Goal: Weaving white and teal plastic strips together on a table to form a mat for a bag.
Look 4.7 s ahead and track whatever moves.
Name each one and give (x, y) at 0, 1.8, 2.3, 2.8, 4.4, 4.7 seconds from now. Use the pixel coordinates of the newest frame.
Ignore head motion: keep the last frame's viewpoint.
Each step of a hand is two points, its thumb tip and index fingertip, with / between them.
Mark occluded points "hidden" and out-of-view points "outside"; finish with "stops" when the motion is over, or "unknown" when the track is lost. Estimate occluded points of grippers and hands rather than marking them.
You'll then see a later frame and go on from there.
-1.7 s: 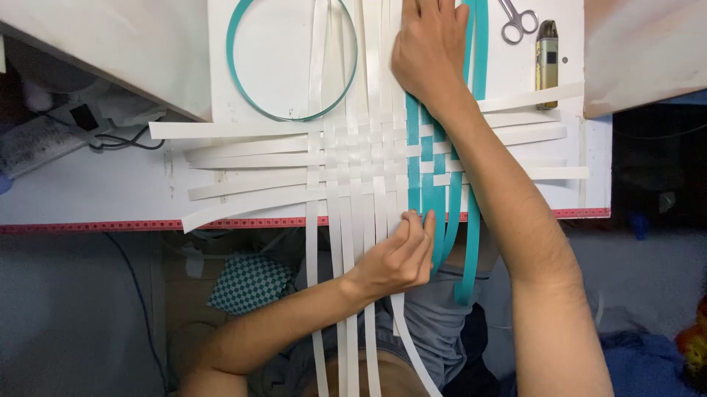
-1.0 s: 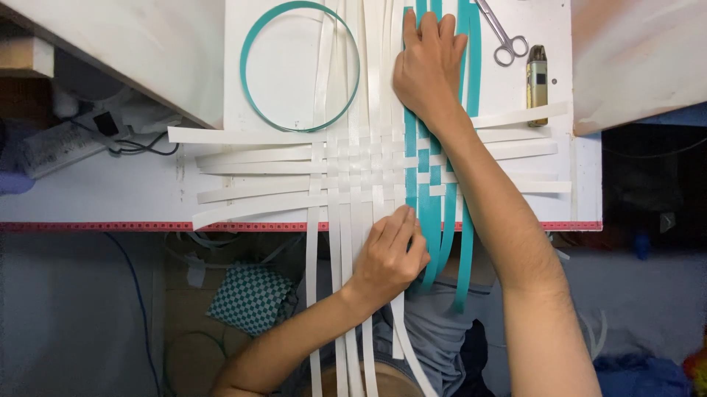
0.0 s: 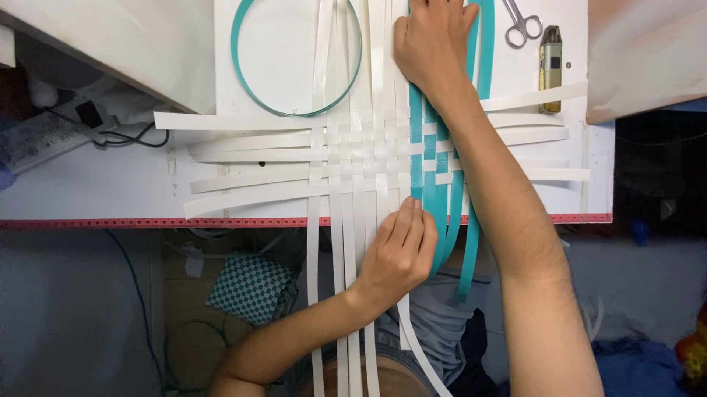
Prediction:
left hand: (421, 217)/(428, 214) (410, 217)/(412, 181) (411, 217)/(410, 180) (407, 217)/(409, 178) (408, 219)/(410, 183) (402, 214)/(409, 182)

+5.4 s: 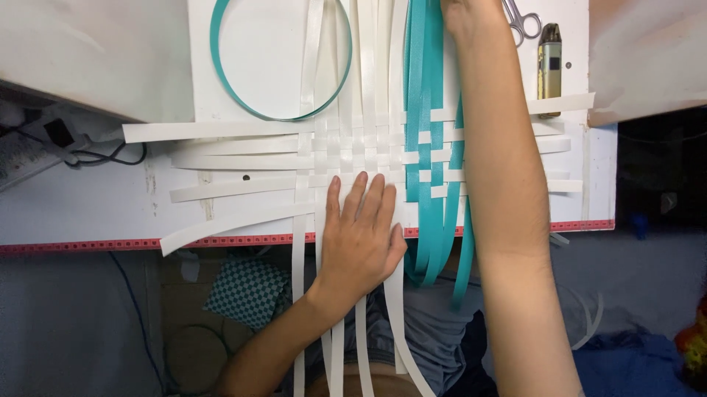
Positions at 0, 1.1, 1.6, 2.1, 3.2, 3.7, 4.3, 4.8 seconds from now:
woven mat of white and teal strips: (378, 161) (378, 161) (380, 160) (379, 160) (390, 173) stops
left hand: (399, 225)/(399, 188) (398, 220)/(404, 181) (405, 217)/(418, 178) (413, 220)/(419, 178) (421, 207)/(420, 188) (420, 208)/(413, 180) stops
right hand: (429, 27)/(434, 12) (445, 21)/outside unknown

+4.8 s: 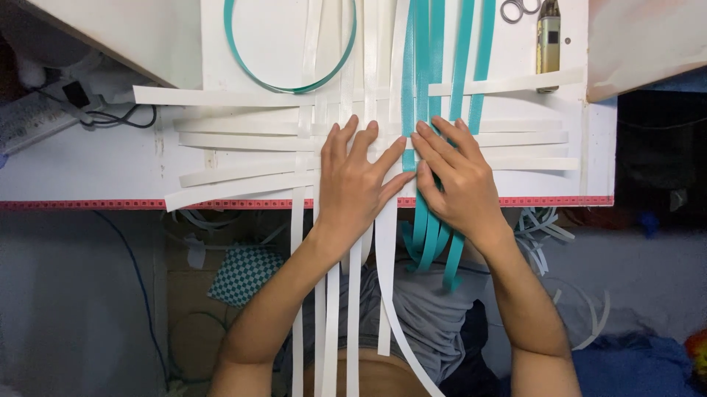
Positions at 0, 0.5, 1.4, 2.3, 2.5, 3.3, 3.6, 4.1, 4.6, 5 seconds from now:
left hand: (408, 174)/(401, 144) (410, 172)/(391, 131) (409, 173)/(388, 127) (409, 172)/(386, 115) (416, 173)/(390, 110) (412, 172)/(403, 123) (412, 171)/(400, 122) (413, 169)/(407, 129) stops
right hand: (418, 162)/(409, 136) (415, 160)/(408, 133) (419, 135)/(418, 110) (421, 146)/(417, 121) (424, 146)/(417, 121) (422, 149)/(416, 121) (422, 153)/(416, 124) (420, 182)/(413, 157) (416, 184)/(407, 167) (422, 161)/(414, 152)

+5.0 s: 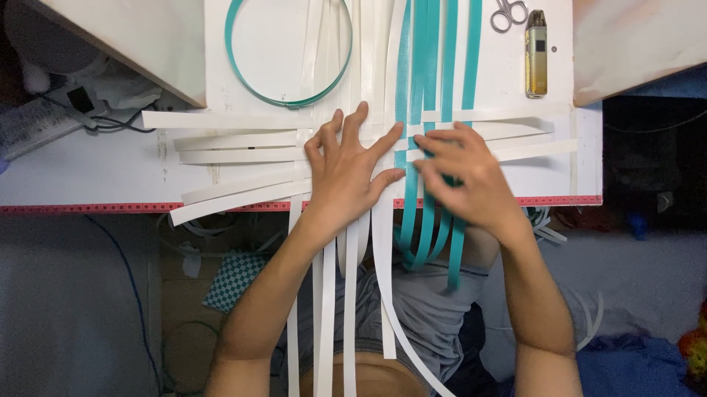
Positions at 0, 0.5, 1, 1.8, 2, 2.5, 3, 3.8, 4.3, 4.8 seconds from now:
coiled teal strip loop: (288, 42) (288, 42) (292, 9) outside outside outside stops
left hand: (402, 172)/(398, 131) (399, 168)/(402, 133) (402, 44)/(410, 20) (406, 37)/outside (406, 36)/outside (421, 45)/(413, 0) (412, 41)/(423, 7) (410, 39)/(419, 11) (414, 37)/(420, 10) (417, 37)/(422, 7)
right hand: (417, 163)/(410, 155) (413, 70)/(413, 45) (425, 82)/(420, 44) (428, 92)/(418, 43) (423, 96)/(415, 47) (424, 206)/(411, 179) (416, 211)/(401, 185) (411, 149)/(410, 124) (410, 157)/(403, 120) (407, 165)/(400, 129)

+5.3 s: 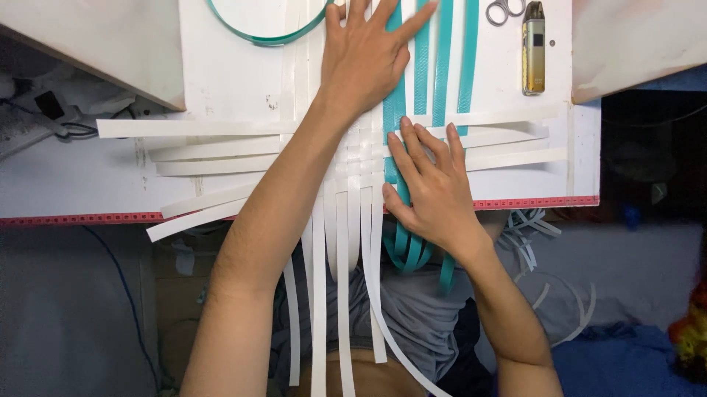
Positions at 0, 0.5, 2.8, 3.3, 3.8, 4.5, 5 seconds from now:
left hand: (400, 35)/(427, 1) (415, 40)/(425, 8) (414, 46)/(419, 2) stops
right hand: (384, 181)/(389, 135) (408, 115)/(413, 80) unknown

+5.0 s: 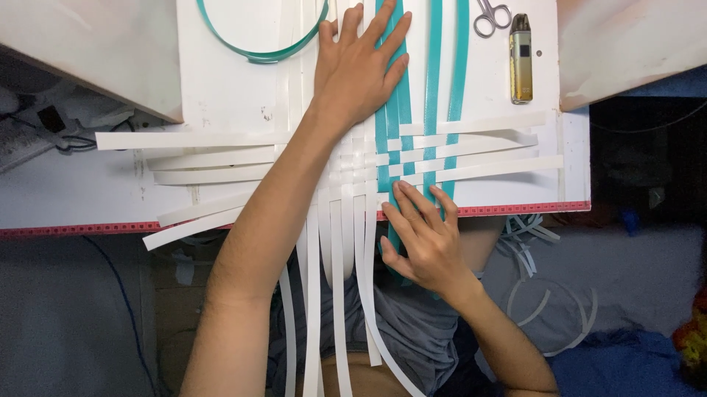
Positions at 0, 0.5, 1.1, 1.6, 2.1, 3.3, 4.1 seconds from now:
left hand: (406, 55)/(407, 14) (405, 54)/(406, 12) (415, 60)/(404, 15) (412, 63)/(405, 12) (406, 57)/(419, 26) (420, 79)/(409, 38) (418, 77)/(403, 41)
right hand: (383, 232)/(386, 204) (391, 230)/(401, 209) (390, 230)/(396, 213) (399, 221)/(415, 191) (408, 219)/(413, 189) (405, 227)/(412, 195) (400, 227)/(401, 200)

